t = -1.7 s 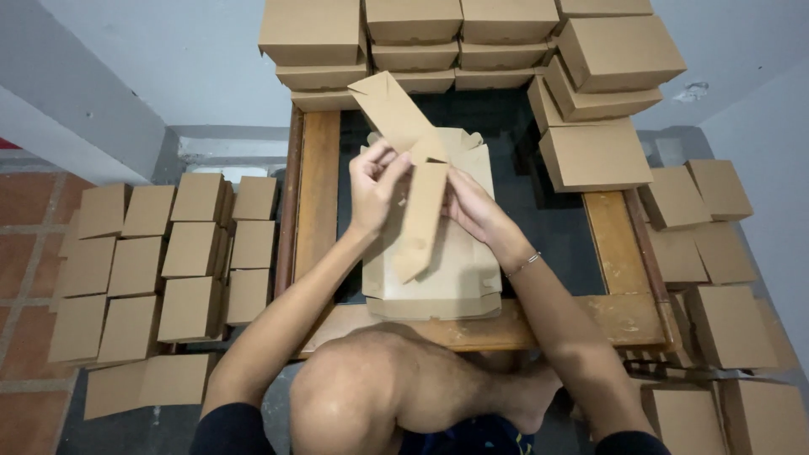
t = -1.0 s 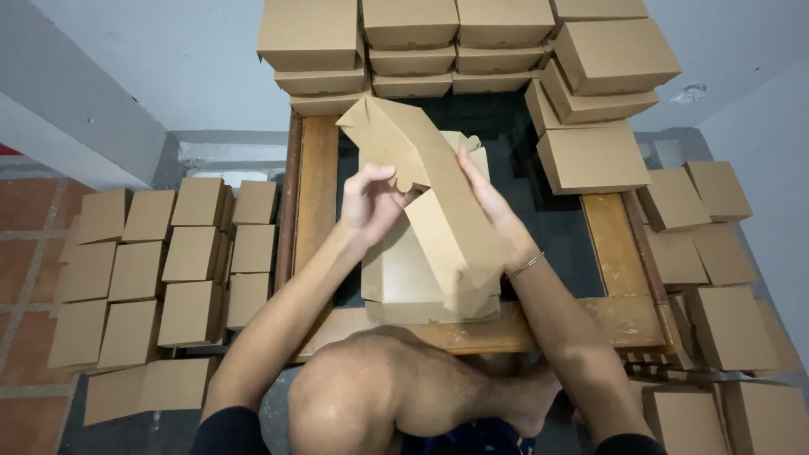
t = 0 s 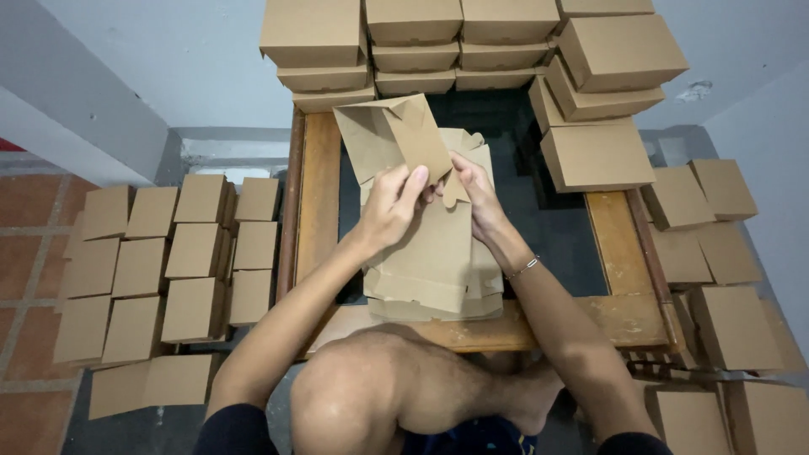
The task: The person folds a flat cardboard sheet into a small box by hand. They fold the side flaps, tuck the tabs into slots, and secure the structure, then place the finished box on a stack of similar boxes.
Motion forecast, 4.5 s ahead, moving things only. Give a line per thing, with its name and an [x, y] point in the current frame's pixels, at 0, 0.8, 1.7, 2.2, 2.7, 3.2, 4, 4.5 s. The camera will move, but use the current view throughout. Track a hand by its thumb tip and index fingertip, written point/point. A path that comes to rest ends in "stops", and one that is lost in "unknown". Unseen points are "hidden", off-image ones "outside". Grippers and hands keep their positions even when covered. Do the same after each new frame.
brown cardboard folding box: [415, 196] [409, 168] [412, 130] [386, 157] [385, 169] [390, 170] [387, 154] [399, 137]
left hand: [426, 165]/[436, 196] [446, 157]/[447, 150] [463, 161]/[467, 155] [429, 165]/[425, 154] [404, 140]/[412, 140] [403, 140]/[408, 135] [404, 144]/[403, 128] [430, 165]/[427, 147]
right hand: [467, 164]/[433, 145] [467, 155]/[457, 149] [452, 171]/[468, 161] [430, 180]/[447, 158] [415, 195]/[427, 154] [423, 203]/[433, 178] [435, 179]/[442, 168] [444, 163]/[455, 138]

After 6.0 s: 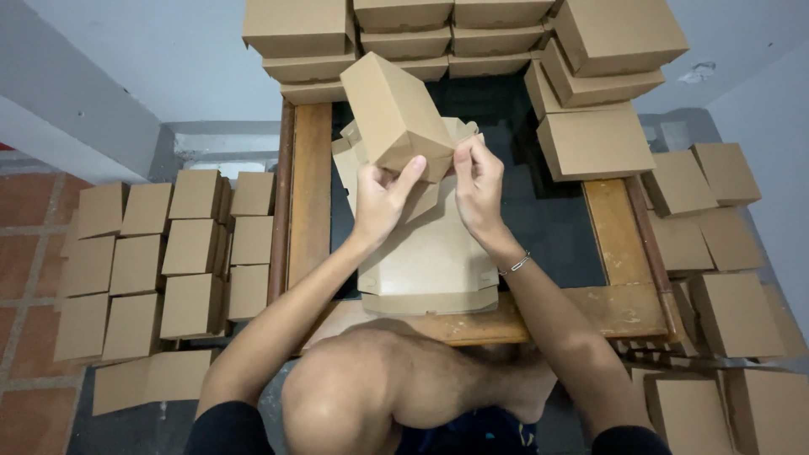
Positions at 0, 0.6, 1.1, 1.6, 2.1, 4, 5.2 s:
brown cardboard folding box: [394, 130] [388, 128] [396, 118] [411, 140] [392, 173] [379, 158] [391, 152]
left hand: [421, 159]/[425, 153] [410, 156]/[417, 149] [418, 159]/[428, 162] [424, 191]/[432, 190] [407, 152]/[430, 148] [427, 183]/[428, 173] [421, 185]/[417, 169]
right hand: [461, 141]/[445, 169] [440, 152]/[434, 176] [423, 169]/[437, 180] [503, 130]/[458, 145] [446, 149]/[435, 130] [433, 162]/[445, 158] [451, 140]/[444, 129]

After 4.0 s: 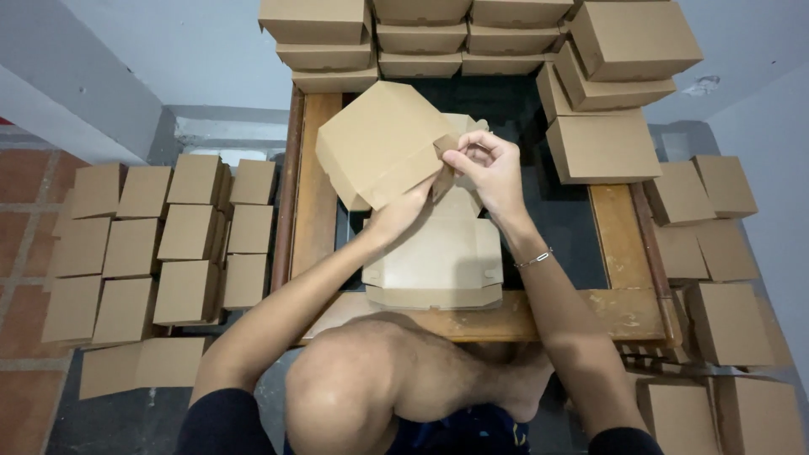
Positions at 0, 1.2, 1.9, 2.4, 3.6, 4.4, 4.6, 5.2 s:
brown cardboard folding box: [389, 147] [402, 142] [393, 137] [389, 139] [412, 105] [428, 139] [413, 144] [385, 174]
left hand: [436, 175]/[437, 165] [430, 177]/[426, 161] [437, 172]/[422, 149] [425, 175]/[419, 160] [417, 184]/[419, 165] [450, 205]/[447, 206] [458, 184]/[447, 171] [439, 163]/[437, 172]
right hand: [443, 154]/[456, 151] [465, 133]/[458, 121] [446, 143]/[450, 131] [445, 148]/[450, 137] [476, 135]/[483, 131] [486, 124]/[492, 106] [487, 129]/[486, 119] [452, 154]/[452, 148]

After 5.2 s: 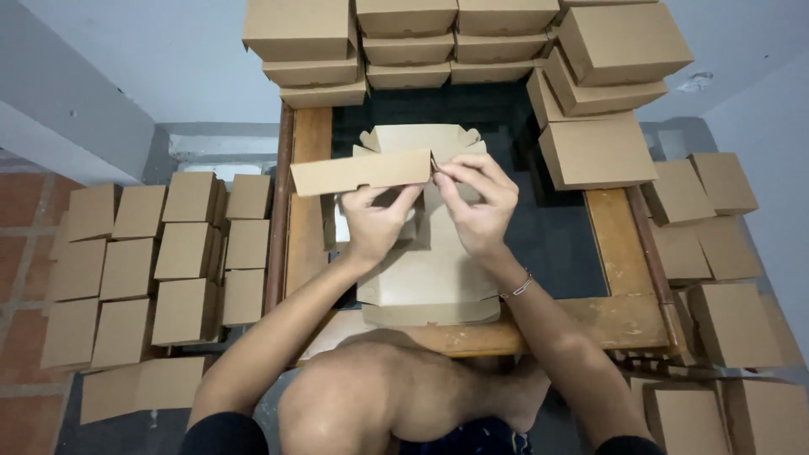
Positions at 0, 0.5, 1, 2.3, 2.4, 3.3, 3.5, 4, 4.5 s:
brown cardboard folding box: [373, 192] [373, 184] [375, 189] [390, 186] [389, 187] [392, 181] [393, 183] stops
left hand: [426, 179]/[425, 188] [424, 176]/[427, 171] [427, 177]/[428, 172] [460, 214]/[445, 157] [462, 215]/[447, 160] [442, 206]/[444, 203] [439, 219]/[440, 212] [439, 230]/[441, 208] [443, 225]/[439, 209]
right hand: [439, 169]/[439, 164] [443, 165]/[443, 167] [443, 165]/[445, 166] [451, 158]/[455, 152] [449, 160]/[452, 155] [456, 173]/[444, 179] [461, 179]/[450, 187] [457, 206]/[470, 221] [453, 200]/[456, 210]

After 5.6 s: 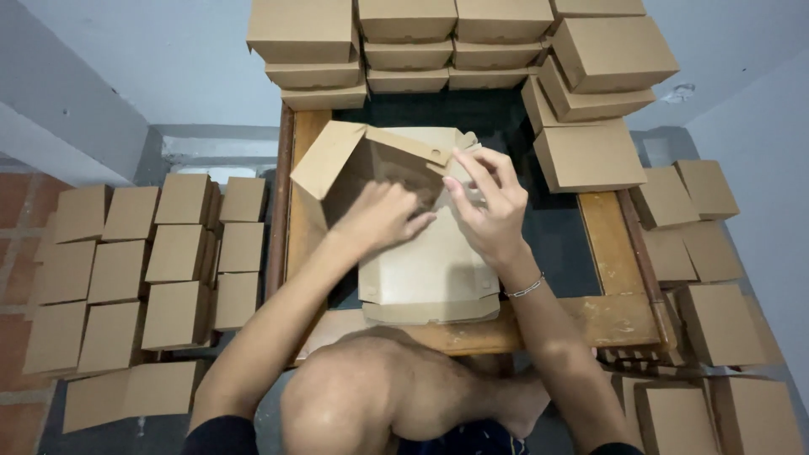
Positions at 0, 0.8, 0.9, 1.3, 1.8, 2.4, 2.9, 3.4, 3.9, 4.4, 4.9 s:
left hand: [429, 218]/[416, 209] [455, 206]/[441, 206] [447, 191]/[445, 185] [428, 168]/[426, 167] [425, 163]/[425, 159] [427, 170]/[424, 164] [409, 168]/[413, 149] [396, 167]/[420, 152] [397, 161]/[422, 152] stops
right hand: [448, 171]/[456, 149] [449, 158]/[454, 145] [443, 161]/[445, 151] [430, 148]/[422, 152] [431, 141]/[425, 143] [429, 146]/[427, 145] [429, 148]/[425, 140] [436, 141]/[432, 142] [438, 143]/[434, 146] [436, 148]/[434, 150] [433, 156]/[431, 156]

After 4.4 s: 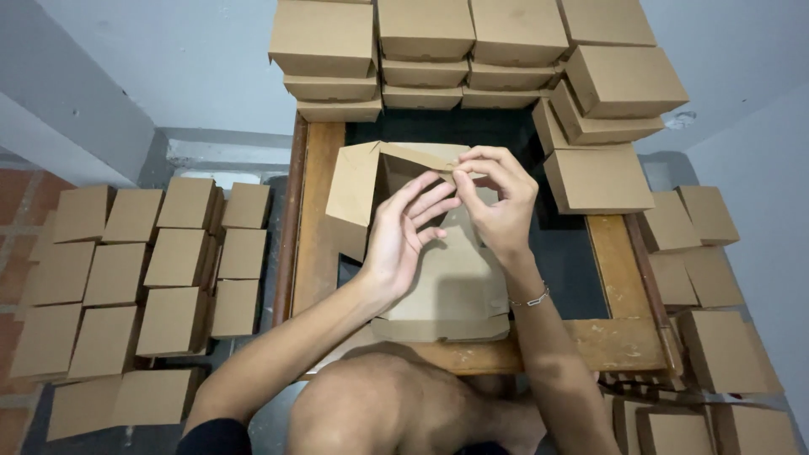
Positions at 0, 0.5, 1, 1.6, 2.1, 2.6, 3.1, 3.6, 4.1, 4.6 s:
brown cardboard folding box: [389, 193] [390, 194] [386, 192] [421, 195] [421, 192] [424, 198] [424, 202] [409, 187] [432, 183] [426, 180]
left hand: [414, 181]/[437, 174] [410, 179]/[434, 176] [427, 182]/[439, 165] [454, 251]/[447, 250] [439, 245]/[449, 244] [449, 249]/[456, 248] [452, 251]/[459, 248] [455, 239]/[439, 179] [426, 216]/[407, 123] [418, 188]/[409, 128]
right hand: [454, 170]/[452, 172] [451, 178]/[450, 178] [452, 175]/[450, 167] [464, 180]/[461, 183] [455, 165]/[455, 177] [463, 169]/[459, 180] [459, 171]/[454, 175] [462, 167]/[454, 170] [462, 171]/[462, 167] [461, 203]/[450, 142]

